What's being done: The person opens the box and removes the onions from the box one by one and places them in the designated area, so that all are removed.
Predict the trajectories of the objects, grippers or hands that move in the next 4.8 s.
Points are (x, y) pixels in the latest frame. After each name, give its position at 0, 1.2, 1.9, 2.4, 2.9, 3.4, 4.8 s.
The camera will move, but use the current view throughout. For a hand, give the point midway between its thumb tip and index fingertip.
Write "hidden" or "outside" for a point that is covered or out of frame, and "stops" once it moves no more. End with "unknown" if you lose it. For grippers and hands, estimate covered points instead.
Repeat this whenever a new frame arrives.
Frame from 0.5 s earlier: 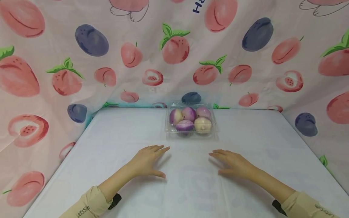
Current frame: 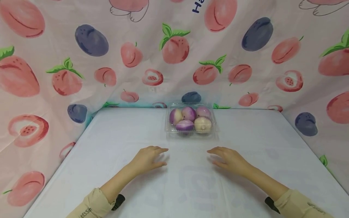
left hand: (168, 157) (161, 130) (163, 128) (167, 129) (166, 130) (167, 129) (165, 135)
right hand: (211, 156) (186, 140) (170, 130) (165, 130) (166, 131) (168, 131) (172, 132)

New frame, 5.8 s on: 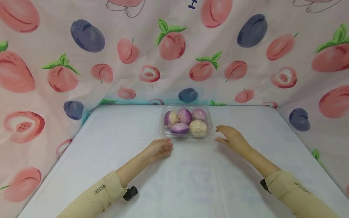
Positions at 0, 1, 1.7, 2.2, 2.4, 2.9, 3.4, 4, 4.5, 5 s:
left hand: (172, 141) (198, 135) (199, 132) (199, 133) (200, 133) (199, 136) (186, 130) (173, 124) (170, 119) (170, 121)
right hand: (216, 135) (211, 133) (210, 130) unknown

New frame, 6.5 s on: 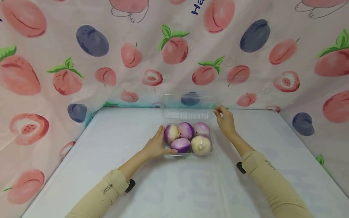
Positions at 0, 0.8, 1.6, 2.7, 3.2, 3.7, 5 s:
clear plastic clamshell box: (188, 137) (189, 143) stops
deep purple onion: (181, 145) (182, 151) stops
cream white onion: (201, 145) (204, 152) stops
left hand: (172, 137) (172, 144) stops
right hand: (215, 110) (214, 111) (214, 113) (210, 117) (211, 118) (207, 120) (191, 145)

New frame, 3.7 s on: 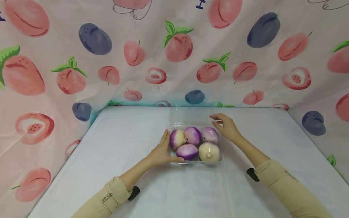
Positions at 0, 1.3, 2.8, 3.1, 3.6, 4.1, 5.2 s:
deep purple onion: (187, 152) (187, 152) (187, 152) (187, 150) (189, 148) (196, 139) (218, 119)
right hand: (212, 119) (196, 145) (187, 151) (188, 149) (191, 144) (199, 133) (220, 119)

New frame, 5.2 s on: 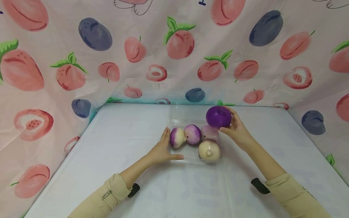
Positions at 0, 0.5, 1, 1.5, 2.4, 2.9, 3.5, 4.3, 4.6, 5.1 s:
deep purple onion: (219, 117) (229, 117) (240, 119) (237, 121) (232, 125) stops
right hand: (221, 118) (232, 116) (242, 116) (238, 120) (233, 125) (232, 126) (232, 127) (234, 126) (236, 124) (231, 125)

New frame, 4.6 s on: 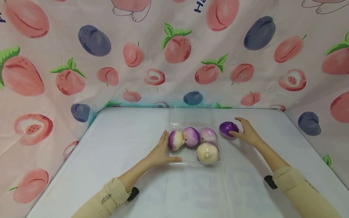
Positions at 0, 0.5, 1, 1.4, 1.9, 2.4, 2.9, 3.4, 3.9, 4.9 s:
cream white onion: (207, 153) (207, 153) (207, 153) (207, 153) (208, 153) (207, 153) (206, 153) (206, 152) (207, 149) (209, 146)
right hand: (233, 126) (229, 126) (215, 136) (210, 145) (210, 150) (210, 152) (208, 152) (208, 149) (209, 146) (213, 144)

